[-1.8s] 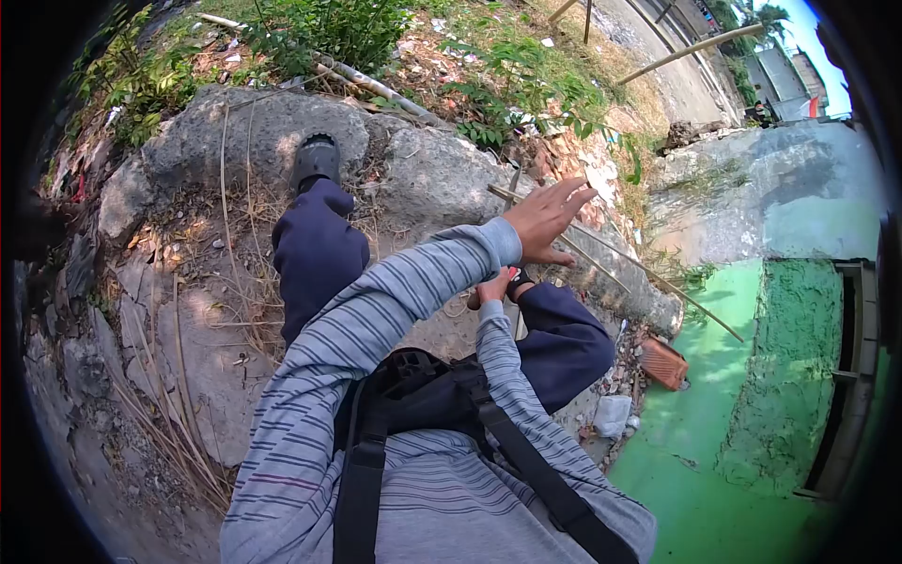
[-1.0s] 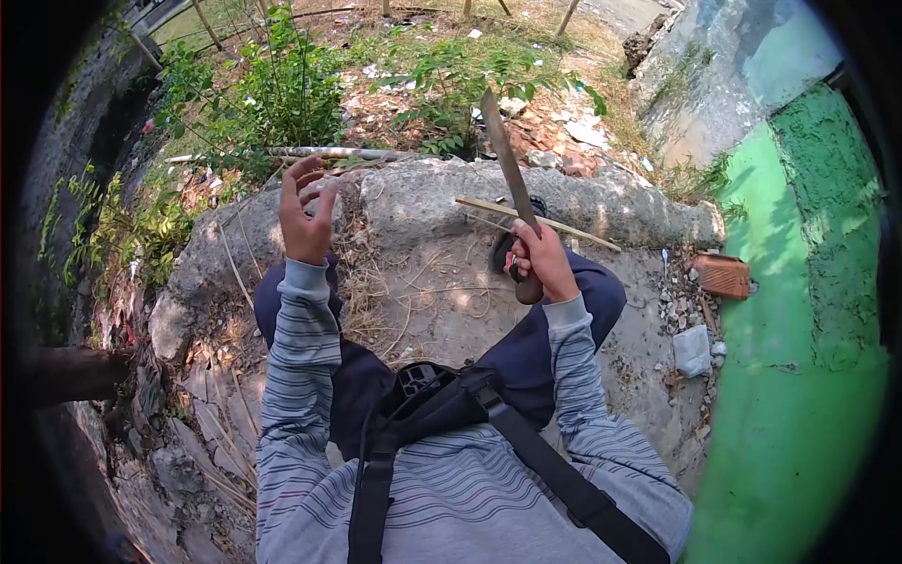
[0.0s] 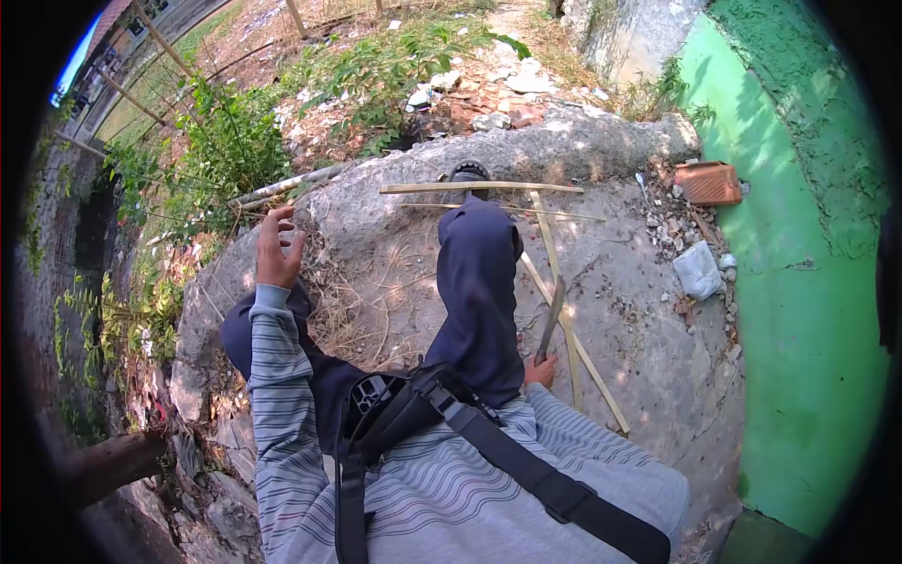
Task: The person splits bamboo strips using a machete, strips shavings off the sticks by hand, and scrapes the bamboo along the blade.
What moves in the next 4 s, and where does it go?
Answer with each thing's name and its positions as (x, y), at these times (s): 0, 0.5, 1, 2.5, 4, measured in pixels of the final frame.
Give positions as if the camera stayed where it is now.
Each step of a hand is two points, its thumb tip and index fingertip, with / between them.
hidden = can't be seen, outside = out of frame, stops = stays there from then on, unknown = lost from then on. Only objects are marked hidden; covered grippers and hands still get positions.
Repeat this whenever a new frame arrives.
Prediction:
thin bamboo strip: (510, 210) (510, 210) (463, 187) (769, 234) (192, 367)
left hand: (302, 233)/(290, 210) (291, 244)/(280, 221) (286, 254)/(277, 232) (254, 266)/(236, 248) (190, 333)/(173, 322)
right hand: (533, 356)/(547, 357) (516, 263)/(524, 253) (480, 210)/(480, 203) (744, 212)/(746, 201) (294, 288)/(285, 272)

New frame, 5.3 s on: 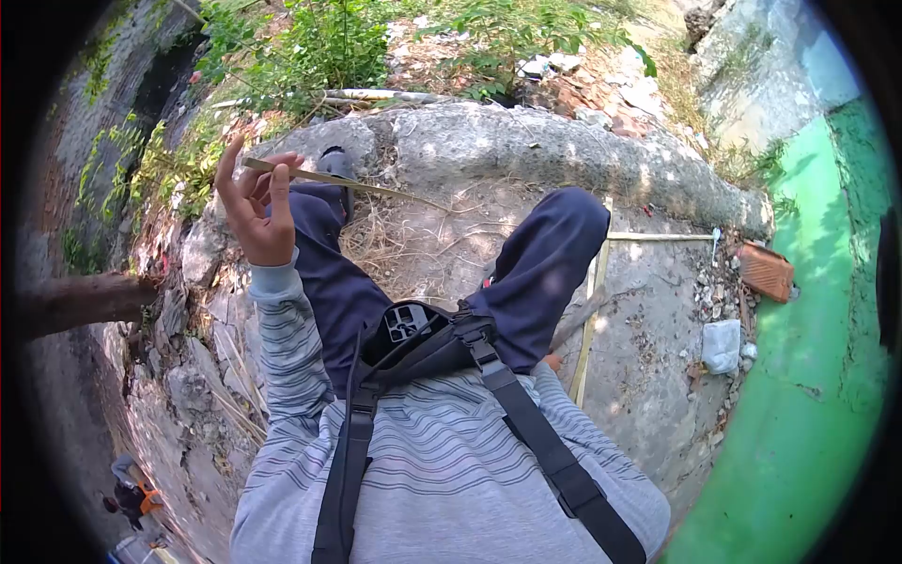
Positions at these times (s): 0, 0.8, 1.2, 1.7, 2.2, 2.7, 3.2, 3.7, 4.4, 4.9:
machete with wooden handle: (575, 321) (646, 269) (407, 142) (346, 157) (353, 152) (365, 153) (350, 156) (354, 161) (410, 185) (416, 195)
thin bamboo strip: (352, 185) (293, 157) (312, 161) (313, 152) (330, 146) (323, 142) (310, 145) (312, 148) hidden hidden
left hand: (277, 166)/(245, 138) (245, 96)/(273, 86) (258, 96)/(272, 125) (236, 120)/(261, 139) (243, 112)/(262, 138) (250, 105)/(268, 134) (238, 111)/(255, 137) (243, 107)/(256, 135) (274, 85)/(283, 119) (276, 79)/(285, 113)
right hand: (543, 344)/(553, 353) (634, 306)/(617, 319) (433, 211)/(440, 230) (372, 229)/(388, 231) (376, 224)/(389, 221) (388, 217)/(400, 213) (374, 214)/(385, 208) (380, 216)/(390, 209) (415, 228)/(422, 227) (419, 236)/(426, 245)

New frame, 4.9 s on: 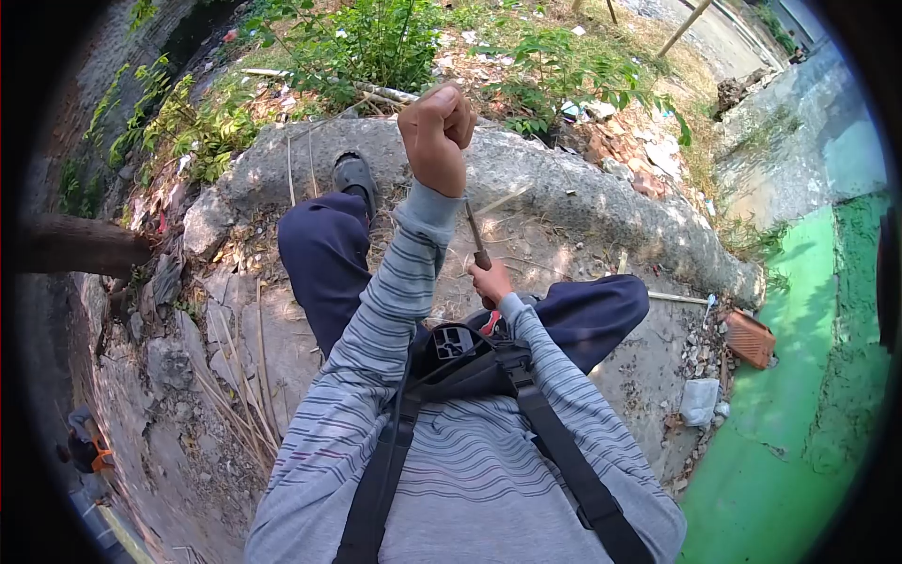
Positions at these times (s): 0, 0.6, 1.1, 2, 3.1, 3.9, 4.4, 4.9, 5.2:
machete with wooden handle: (474, 226) (473, 228) (472, 237) (478, 233) (479, 242) (475, 255) (482, 259) (482, 262) (497, 242)
thin bamboo strip: hidden hidden (466, 207) (467, 140) (456, 156) (448, 166) (423, 173) (419, 170) (412, 130)
left hand: (446, 88)/(439, 130) (450, 84)/(439, 125) (427, 85)/(421, 125) (386, 85)/(422, 48) (470, 147)/(477, 186) (457, 152)/(464, 188) (430, 153)/(447, 191) (425, 150)/(440, 185) (414, 103)/(436, 145)
right hand: (469, 267)/(473, 277) (469, 265)/(474, 275) (472, 279)/(474, 286) (469, 275)/(475, 282) (469, 275)/(472, 285) (471, 283)/(476, 291) (476, 295)/(480, 306) (476, 296)/(481, 308) (493, 258)/(486, 276)

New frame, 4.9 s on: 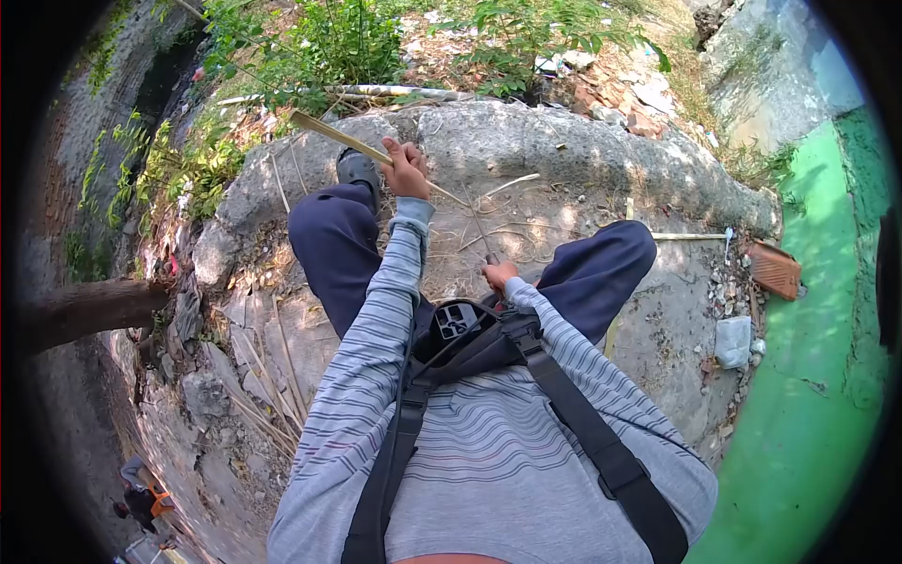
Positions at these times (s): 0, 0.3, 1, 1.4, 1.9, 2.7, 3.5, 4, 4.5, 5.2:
machete with wooden handle: (481, 233) (488, 210) (484, 192) (485, 193) (487, 192) (490, 196) (490, 193) (512, 199) (488, 189) (496, 180)
thin bamboo strip: (381, 157) (356, 122) (386, 106) (383, 107) (372, 115) (381, 116) (376, 122) (340, 132) (359, 144) (358, 137)
left hand: (381, 136)/(406, 166) (350, 96)/(385, 129) (385, 82)/(411, 114) (383, 87)/(411, 118) (370, 93)/(399, 122) (381, 91)/(408, 123) (371, 97)/(400, 127) (326, 108)/(357, 130) (358, 127)/(393, 137) (356, 124)/(368, 110)
right hand: (480, 269)/(488, 279) (486, 226)/(484, 246) (484, 205)/(492, 227) (489, 208)/(495, 233) (490, 209)/(493, 234) (492, 212)/(496, 239) (491, 208)/(496, 233) (497, 230)/(505, 244) (482, 227)/(491, 244) (492, 219)/(495, 236)

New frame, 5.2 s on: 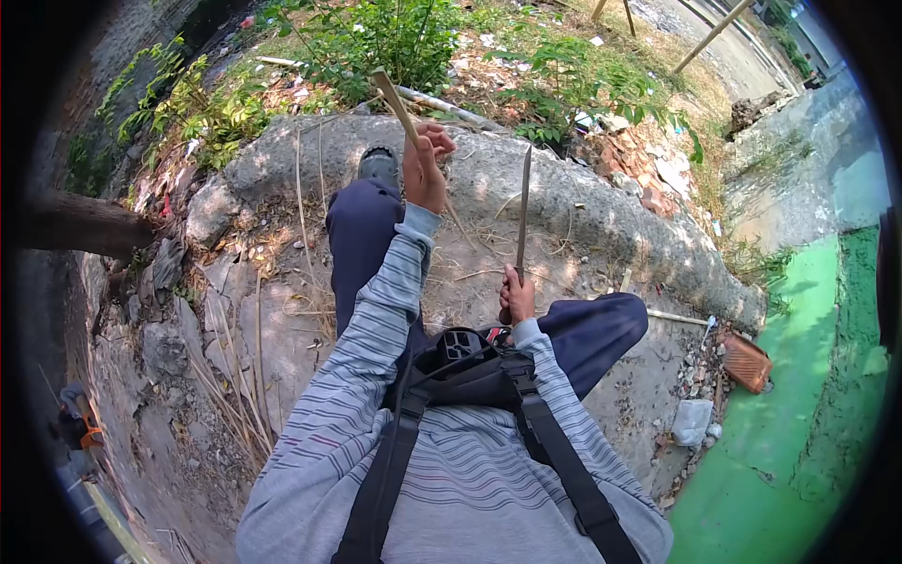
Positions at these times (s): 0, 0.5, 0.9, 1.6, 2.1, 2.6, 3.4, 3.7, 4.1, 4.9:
machete with wooden handle: (523, 228) (506, 232) (489, 220) (485, 227) (479, 216) (483, 216) (490, 267) (499, 236) (482, 240) (556, 234)
thin bamboo strip: (420, 152) (479, 157) (485, 156) (485, 161) (468, 156) (474, 164) (482, 187) (462, 162) (458, 164) (397, 193)
left hand: (425, 139)/(436, 127) (493, 144)/(502, 165) (497, 142)/(483, 177) (500, 141)/(479, 170) (480, 144)/(460, 173) (490, 153)/(471, 182) (501, 159)/(480, 188) (476, 150)/(461, 181) (476, 157)/(457, 182) (310, 161)/(335, 191)
right hand: (509, 265)/(507, 282) (495, 269)/(494, 285) (471, 269)/(478, 273) (475, 269)/(481, 273) (473, 261)/(476, 268) (475, 259)/(478, 263) (483, 298)/(488, 302) (485, 277)/(491, 284) (477, 270)/(481, 286) (528, 260)/(522, 270)

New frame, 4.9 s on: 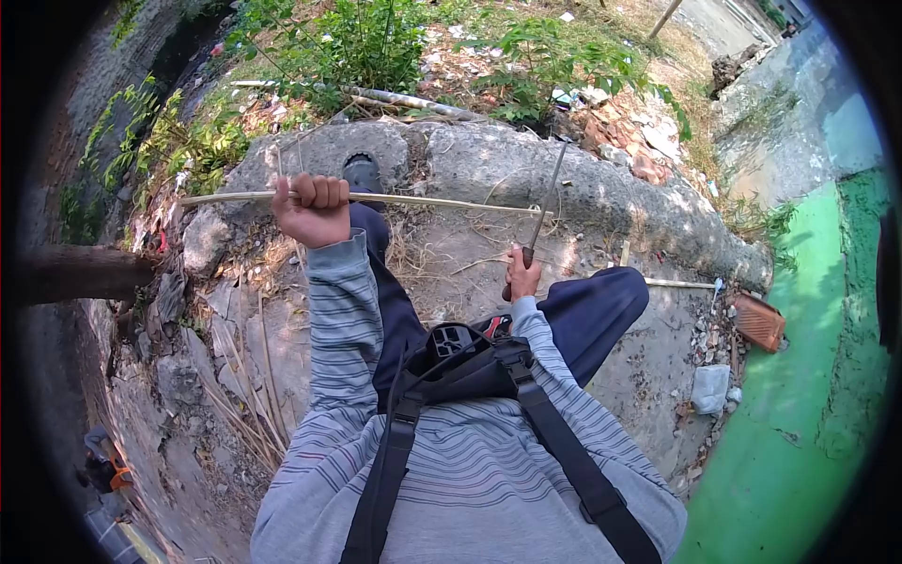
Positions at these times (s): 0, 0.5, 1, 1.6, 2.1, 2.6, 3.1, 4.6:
machete with wooden handle: (541, 214) (609, 215) (606, 212) (617, 216) (610, 255) (698, 192) (730, 219) (533, 204)
thin bamboo strip: (364, 197) (387, 198) (390, 200) (388, 200) (393, 191) (500, 149) (603, 205) (463, 178)
left hand: (275, 181)/(304, 206) (266, 187)/(294, 209) (269, 186)/(296, 208) (267, 184)/(294, 207) (247, 193)/(273, 212) (309, 150)/(328, 170) (434, 206)/(455, 221) (472, 147)/(480, 136)
right hand: (515, 245)/(511, 256) (575, 220)/(571, 223) (566, 223)/(565, 225) (576, 224)/(577, 227) (596, 246)/(595, 242) (661, 197)/(653, 171) (705, 210)/(686, 202) (537, 247)/(515, 269)

